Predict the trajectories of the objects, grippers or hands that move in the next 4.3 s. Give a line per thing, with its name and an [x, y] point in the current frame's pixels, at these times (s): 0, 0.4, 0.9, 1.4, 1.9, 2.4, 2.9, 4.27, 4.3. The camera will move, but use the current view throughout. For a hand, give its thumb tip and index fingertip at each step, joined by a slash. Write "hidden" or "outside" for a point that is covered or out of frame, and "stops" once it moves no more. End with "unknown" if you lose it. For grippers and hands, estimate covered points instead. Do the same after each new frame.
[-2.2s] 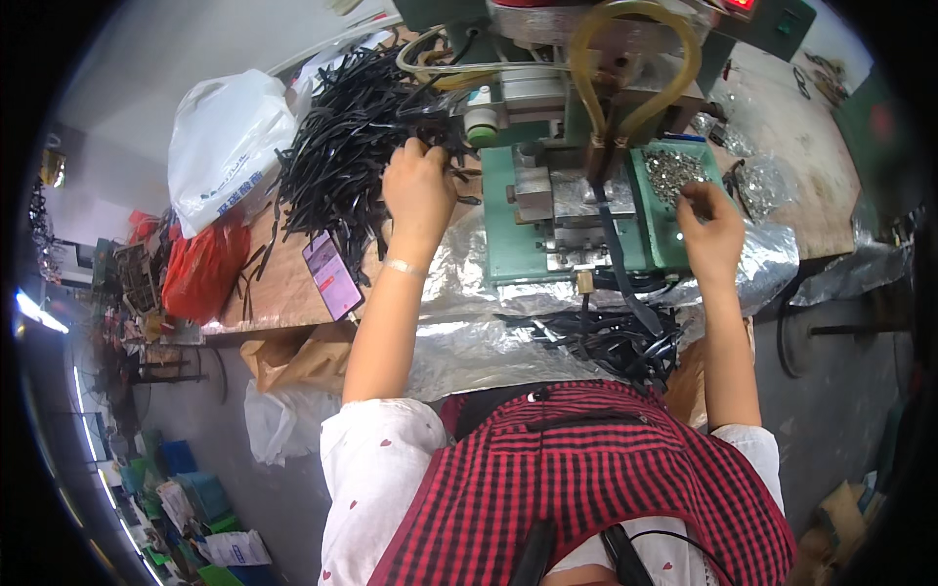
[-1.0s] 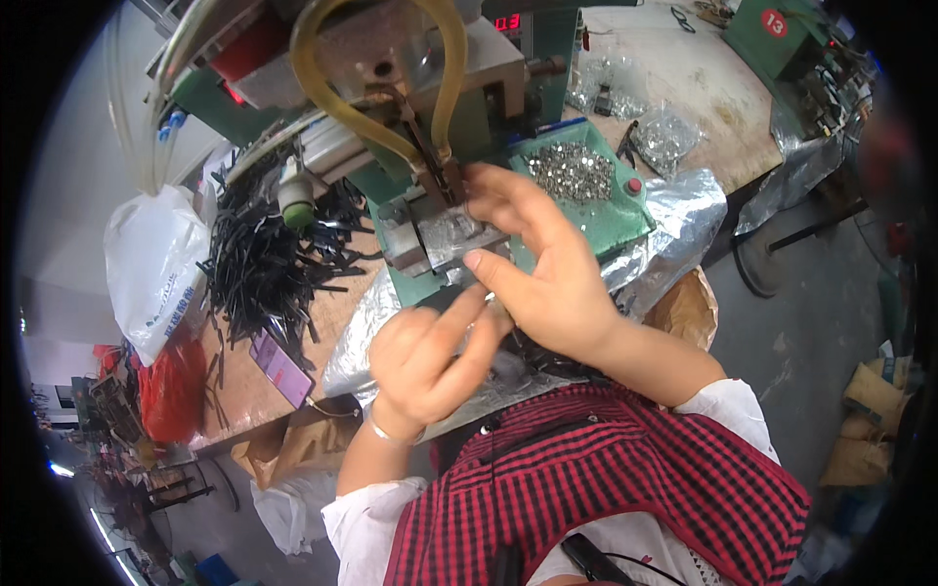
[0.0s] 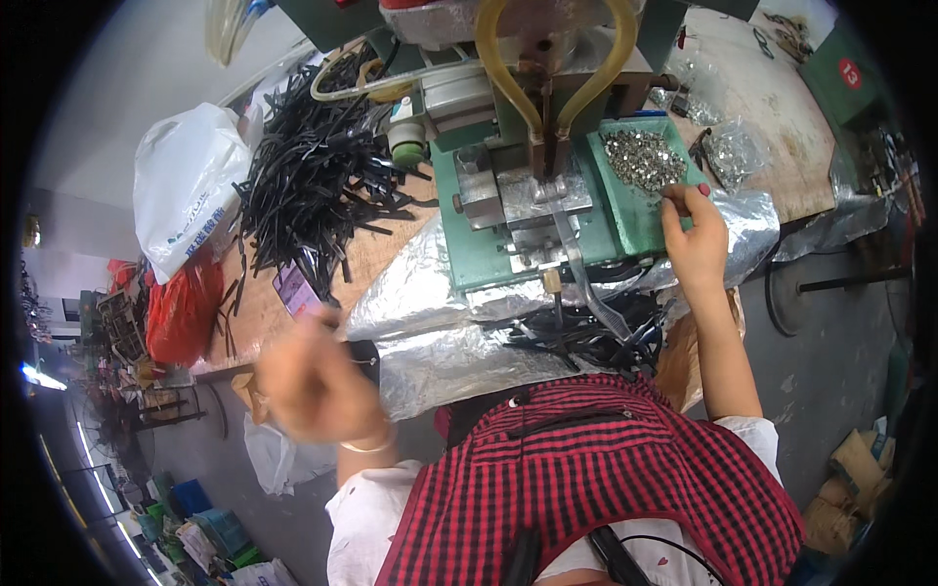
black strap: hidden hidden [386, 196] [433, 202] [563, 228] [572, 260] [572, 260] hidden hidden
left hand: [354, 311]/[344, 295] [352, 227]/[352, 214] [380, 197]/[385, 199] [401, 229]/[396, 210] [579, 262]/[587, 261] [523, 339]/[527, 318] [382, 215]/[385, 200] [589, 283]/[586, 279] [588, 281]/[587, 278]
right hand: [669, 203]/[669, 195] [680, 203]/[680, 190] [586, 170]/[589, 148] [548, 188]/[575, 131] [676, 189]/[679, 166] [665, 207]/[671, 200] [666, 199]/[670, 189] [681, 181]/[690, 156] [676, 189]/[680, 169]

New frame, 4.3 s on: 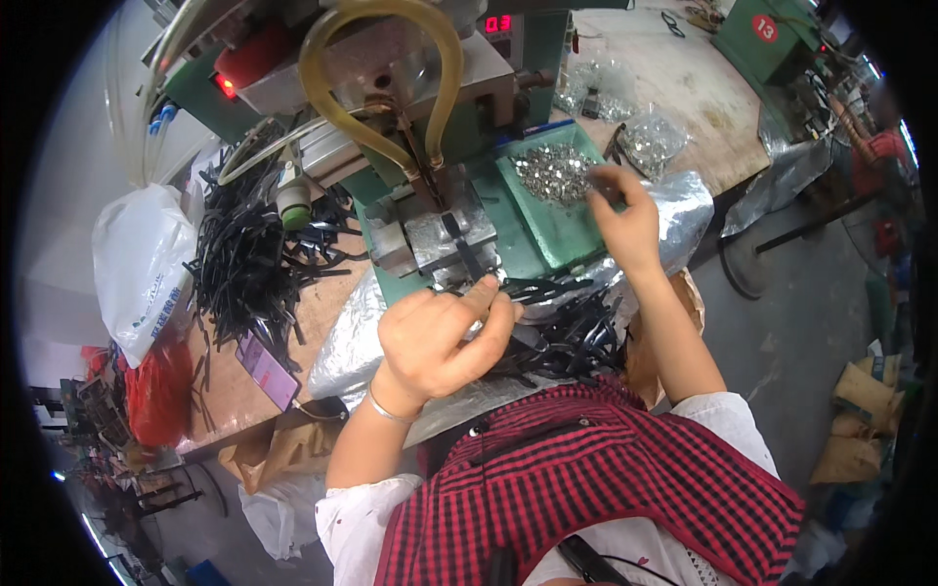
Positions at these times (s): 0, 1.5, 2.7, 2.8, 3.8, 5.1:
black strap: [472, 264] [488, 289] hidden hidden hidden hidden
black strap: hidden hidden [270, 293] [274, 285] [461, 251] [483, 294]
left hand: [508, 306]/[502, 304] [320, 277]/[326, 271] [306, 266]/[302, 240] [293, 259]/[295, 239] [476, 287]/[490, 277] [324, 265]/[321, 260]
right hand: [591, 194]/[592, 173] [530, 184]/[527, 178] [501, 205]/[495, 192] [480, 207]/[477, 196] [587, 170]/[594, 140] [592, 204]/[586, 190]

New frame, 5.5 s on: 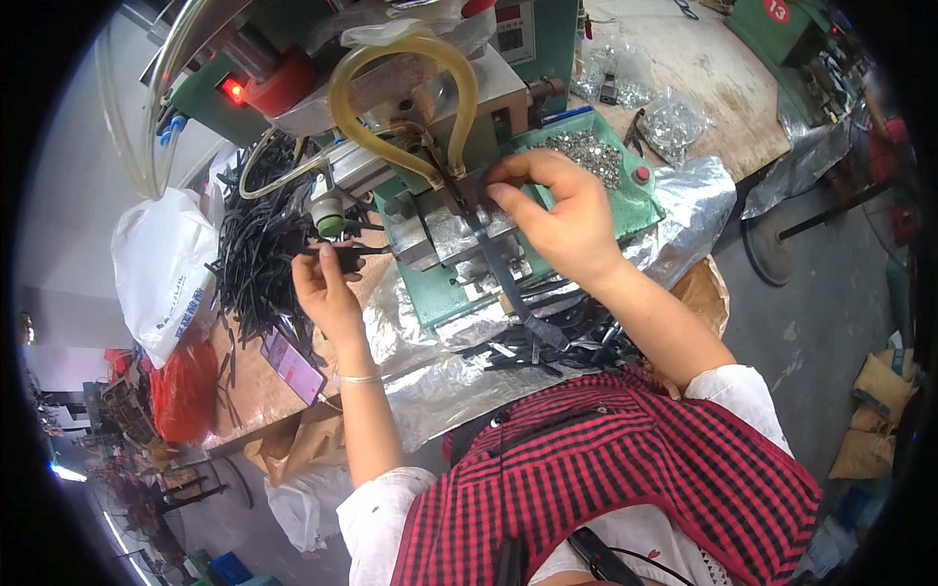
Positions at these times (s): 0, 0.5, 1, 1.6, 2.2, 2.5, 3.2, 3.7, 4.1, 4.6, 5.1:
black strap: [344, 256] [285, 235] [491, 248] [506, 255] [511, 282] [511, 282] hidden hidden hidden hidden hidden
black strap: hidden hidden hidden hidden hidden hidden [276, 262] [491, 246] [513, 279] stops
left hand: [324, 248]/[328, 254] [290, 227]/[283, 223] [515, 281]/[513, 287] [504, 319]/[509, 293] [298, 295]/[287, 301] [328, 281]/[320, 289] [307, 240]/[300, 231] [522, 275]/[519, 273] [517, 295]/[514, 279] [329, 290]/[332, 271] [317, 252]/[312, 237]
right hand: [502, 192]/[499, 179] [469, 207]/[481, 145] [609, 197]/[594, 175] [584, 197]/[590, 193] [594, 181]/[596, 170] [605, 202]/[602, 187] [470, 219]/[486, 163] [610, 171]/[619, 142] [594, 217]/[595, 209] [583, 179]/[578, 166] [574, 193]/[570, 180]

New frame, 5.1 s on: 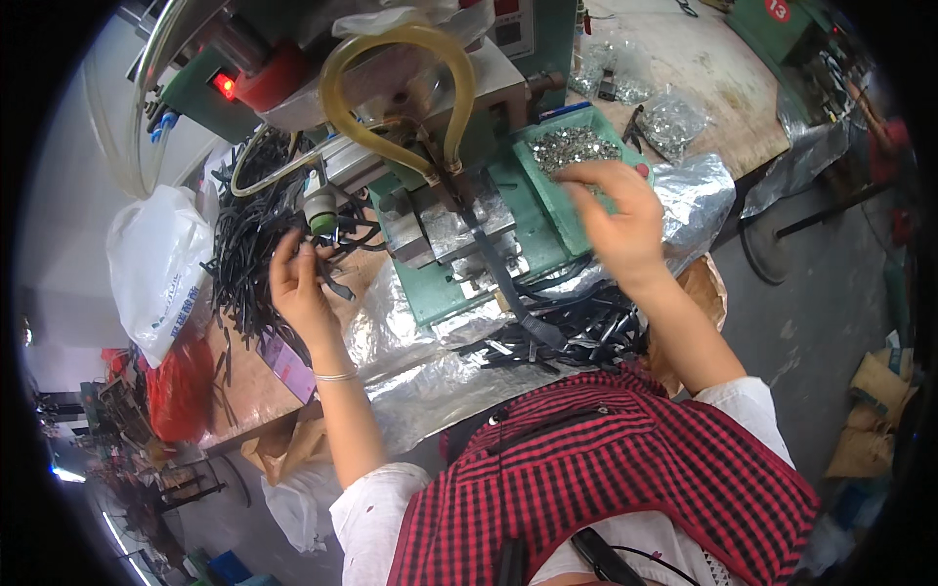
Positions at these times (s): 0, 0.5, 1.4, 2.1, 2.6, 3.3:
black strap: [324, 270] [322, 292] [518, 289] [505, 276] [505, 276] hidden
black strap: hidden hidden hidden hidden [346, 257] [284, 290]
left hand: [310, 249]/[304, 234] [300, 284]/[304, 274] [491, 291]/[509, 266] [341, 249]/[337, 236] [331, 248]/[343, 252] [296, 267]/[306, 247]
right hand: [572, 188]/[568, 175] [465, 202]/[480, 144] [578, 191]/[582, 188] [604, 184]/[604, 173] [578, 182]/[578, 172] [469, 201]/[477, 177]

